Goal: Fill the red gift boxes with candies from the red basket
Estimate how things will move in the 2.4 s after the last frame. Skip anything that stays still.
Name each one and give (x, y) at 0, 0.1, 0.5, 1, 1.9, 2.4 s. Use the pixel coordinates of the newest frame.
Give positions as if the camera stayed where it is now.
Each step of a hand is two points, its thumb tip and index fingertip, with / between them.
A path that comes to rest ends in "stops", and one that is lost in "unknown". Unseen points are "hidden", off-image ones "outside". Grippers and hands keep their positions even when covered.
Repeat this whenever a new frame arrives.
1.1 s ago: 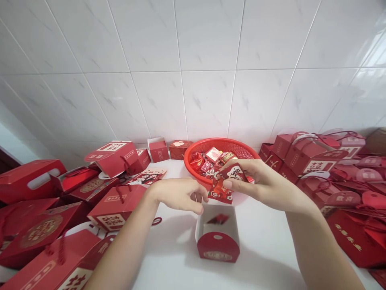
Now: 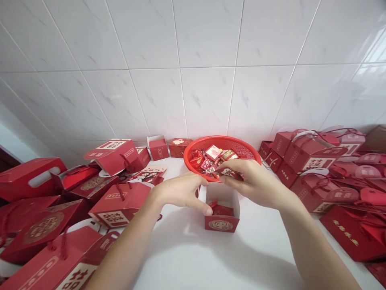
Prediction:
red gift box with round gold emblem: (221, 209) (222, 210) (222, 214) (222, 216) (217, 218) (215, 220)
handful of red wrapped candies: (222, 201) (221, 206) (222, 210) (222, 210) hidden hidden
left hand: (215, 216)/(209, 195) (215, 223)/(214, 193) (213, 231)/(217, 191) (217, 233)/(222, 186) (211, 199)/(212, 188) unknown
right hand: (223, 177)/(221, 182) (221, 178)/(217, 181) (220, 181)/(215, 182) (231, 201)/(222, 189) (233, 204)/(235, 211) (219, 200)/(237, 204)

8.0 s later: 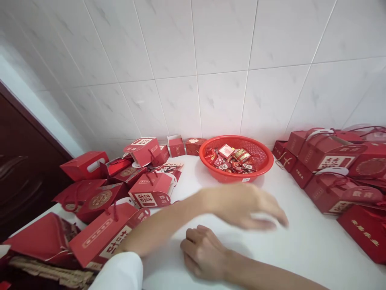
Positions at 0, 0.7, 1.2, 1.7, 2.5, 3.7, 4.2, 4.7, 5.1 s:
red gift box with cream character label: (176, 146) (178, 146) hidden hidden (252, 192) (234, 198) (239, 204) stops
left hand: (273, 235)/(281, 249) (186, 143)/(182, 137) unknown
right hand: (186, 253)/(189, 256) (184, 250)/(187, 250) (175, 250)/(182, 245) (182, 249)/(183, 242) (194, 287)/outside (246, 197)/(246, 187) (244, 159)/(244, 165) (239, 149)/(239, 151) (238, 146)/(239, 146)

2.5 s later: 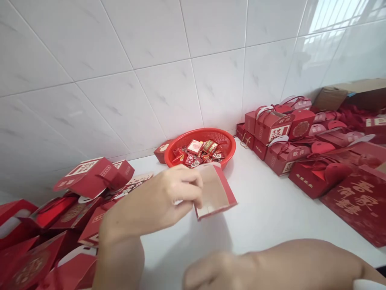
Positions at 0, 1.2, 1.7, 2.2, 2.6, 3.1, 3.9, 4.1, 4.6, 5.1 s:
red gift box with cream character label: (212, 192) (205, 195) (212, 200) stops
left hand: (189, 192)/(199, 212) (185, 211)/(201, 182) (190, 158)/(194, 154) unknown
right hand: outside (215, 193)/(215, 181) (204, 156)/(207, 161) (202, 145)/(203, 146) (201, 142)/(203, 141) (208, 136)/(209, 138) (208, 136)/(209, 137) (207, 136)/(210, 136) (206, 138)/(209, 137) (204, 139)/(211, 137)

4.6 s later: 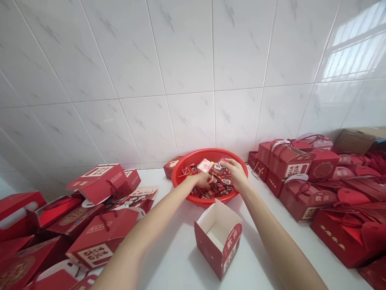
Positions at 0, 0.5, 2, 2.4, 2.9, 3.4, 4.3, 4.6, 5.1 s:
handful of red wrapped candies: (220, 168) (218, 167) (223, 182) (220, 189) (211, 240) stops
slim red and gold candy packet: hidden hidden (210, 217) (197, 203) (198, 201) (202, 186) (209, 185) stops
left hand: (207, 190)/(208, 186) (216, 166)/(208, 168) (209, 208)/(215, 205) (196, 195)/(203, 190) (196, 195)/(204, 189) (199, 175)/(199, 167) (214, 187)/(216, 193) (212, 187)/(216, 193) (214, 183)/(221, 192)
right hand: (219, 162)/(222, 161) (218, 163)/(224, 161) (214, 195)/(214, 177) (211, 204)/(206, 194) (205, 197)/(200, 195) (201, 195)/(210, 202) (210, 168)/(215, 173) (210, 170)/(214, 178) (210, 168)/(216, 177)

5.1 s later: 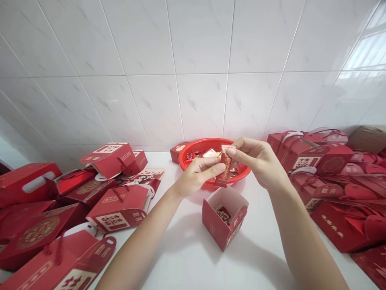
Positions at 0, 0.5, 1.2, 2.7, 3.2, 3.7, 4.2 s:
slim red and gold candy packet: (224, 165) (224, 163) (224, 168) (216, 160) (213, 160) (215, 161) (222, 201)
left hand: (229, 165)/(233, 174) (226, 165)/(232, 161) (219, 156)/(223, 154) (217, 153)/(215, 158) (213, 150)/(217, 149) (217, 155)/(220, 158) (220, 161)/(219, 154)
right hand: (227, 149)/(231, 159) (227, 152)/(227, 157) (219, 171)/(221, 166) (216, 175)/(224, 179) (215, 180)/(227, 183) (215, 184)/(226, 181) (225, 191)/(227, 192)

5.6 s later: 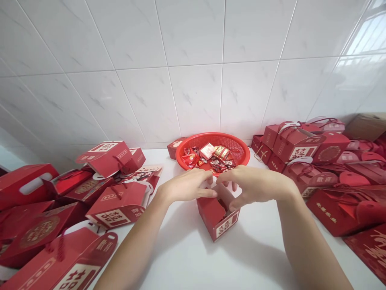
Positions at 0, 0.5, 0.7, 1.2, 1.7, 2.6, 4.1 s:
red gift box with cream character label: (218, 213) (213, 216) (207, 219) (200, 217) (202, 218) (212, 216) (211, 219)
left hand: (217, 195)/(211, 190) (208, 201)/(208, 187) (206, 204)/(205, 192) (196, 203)/(197, 189) (196, 203)/(196, 191) (204, 209)/(204, 200) (212, 221)/(203, 209)
right hand: (229, 211)/(223, 195) (222, 221)/(220, 205) (222, 219)/(217, 205) (215, 218)/(206, 207) (215, 217)/(212, 210) unknown

